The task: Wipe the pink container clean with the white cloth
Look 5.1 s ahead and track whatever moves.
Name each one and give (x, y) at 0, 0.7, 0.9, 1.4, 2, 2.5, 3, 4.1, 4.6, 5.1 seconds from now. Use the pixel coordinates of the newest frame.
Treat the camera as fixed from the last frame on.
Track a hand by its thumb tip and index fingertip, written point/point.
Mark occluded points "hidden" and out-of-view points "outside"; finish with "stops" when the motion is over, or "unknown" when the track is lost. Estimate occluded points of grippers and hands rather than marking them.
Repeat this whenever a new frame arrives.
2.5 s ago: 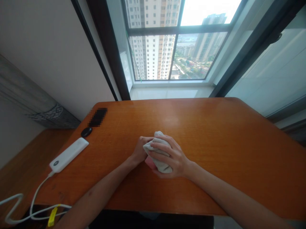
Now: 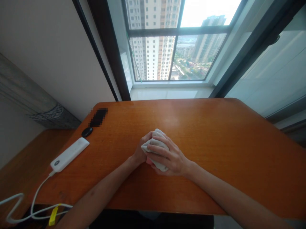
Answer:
pink faceted container: (151, 161) (152, 160) (155, 162) (152, 164) (152, 164) (162, 147) (169, 140) (174, 154) (180, 162) (178, 158)
white cloth: (156, 150) (156, 149) (158, 149) (158, 153) (160, 152) (172, 138) (166, 151) (158, 139) (163, 141) (164, 139)
left hand: (159, 142)/(159, 143) (155, 139)/(154, 143) (156, 140)/(153, 146) (158, 147)/(152, 151) (157, 147)/(153, 151) (158, 140)/(150, 152) (167, 158)/(163, 144) (180, 178)/(174, 161) (177, 171)/(178, 170) (172, 168)/(169, 170)
right hand: (151, 164)/(146, 160) (155, 161)/(147, 154) (159, 161)/(149, 152) (156, 168)/(148, 162) (152, 173)/(150, 163) (160, 155)/(166, 132) (176, 126)/(164, 132) (169, 130)/(158, 142) (171, 130)/(164, 146) (173, 130)/(163, 143)

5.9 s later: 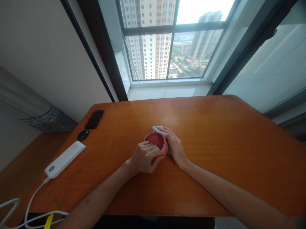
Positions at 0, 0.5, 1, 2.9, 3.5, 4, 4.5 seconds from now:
pink faceted container: (157, 144) (159, 147) (162, 162) hidden (166, 171) (152, 144) (159, 160)
white cloth: (161, 132) (159, 133) (152, 145) (158, 141) (155, 152) (160, 137) (158, 142)
left hand: (163, 155)/(156, 160) (163, 160)/(156, 164) (162, 174)/(153, 177) unknown
right hand: (169, 133)/(159, 130) (167, 133)/(157, 132) (162, 139)/(150, 144) (161, 140)/(152, 132) (159, 146)/(149, 155) (159, 138)/(153, 131) (159, 148)/(146, 143)

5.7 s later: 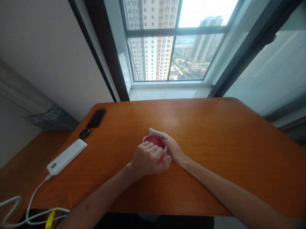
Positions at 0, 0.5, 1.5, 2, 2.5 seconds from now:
pink faceted container: (155, 146) (164, 165) (163, 160) (157, 145) (163, 153)
white cloth: (159, 135) (157, 144) (159, 141) (162, 135) (160, 136)
left hand: (166, 153)/(159, 158) (161, 170)/(152, 174) (156, 179)/(161, 171) (159, 152)/(154, 160) (153, 161)/(157, 160)
right hand: (161, 138)/(154, 134) (156, 150)/(148, 149) (161, 149)/(150, 143) (162, 136)/(154, 133) (162, 141)/(152, 136)

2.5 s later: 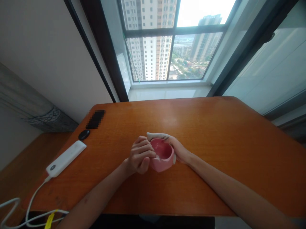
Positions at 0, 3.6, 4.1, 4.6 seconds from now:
pink faceted container: (161, 154) (151, 140) stops
white cloth: (159, 136) hidden (151, 128) (149, 127)
left hand: (151, 162)/(155, 161) (159, 147)/(152, 152) stops

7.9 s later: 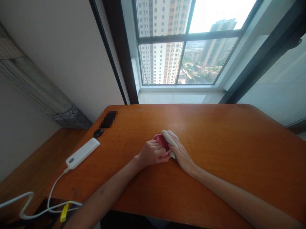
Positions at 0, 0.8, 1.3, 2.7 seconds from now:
white cloth: (169, 140) (153, 133) (167, 141) (164, 129)
left hand: (170, 153)/(161, 156) (169, 153)/(160, 155) (168, 151)/(164, 154) (163, 150)/(158, 150)
right hand: (168, 142)/(162, 133) (158, 133)/(154, 136) (166, 143)/(161, 132) (165, 130)/(160, 133)

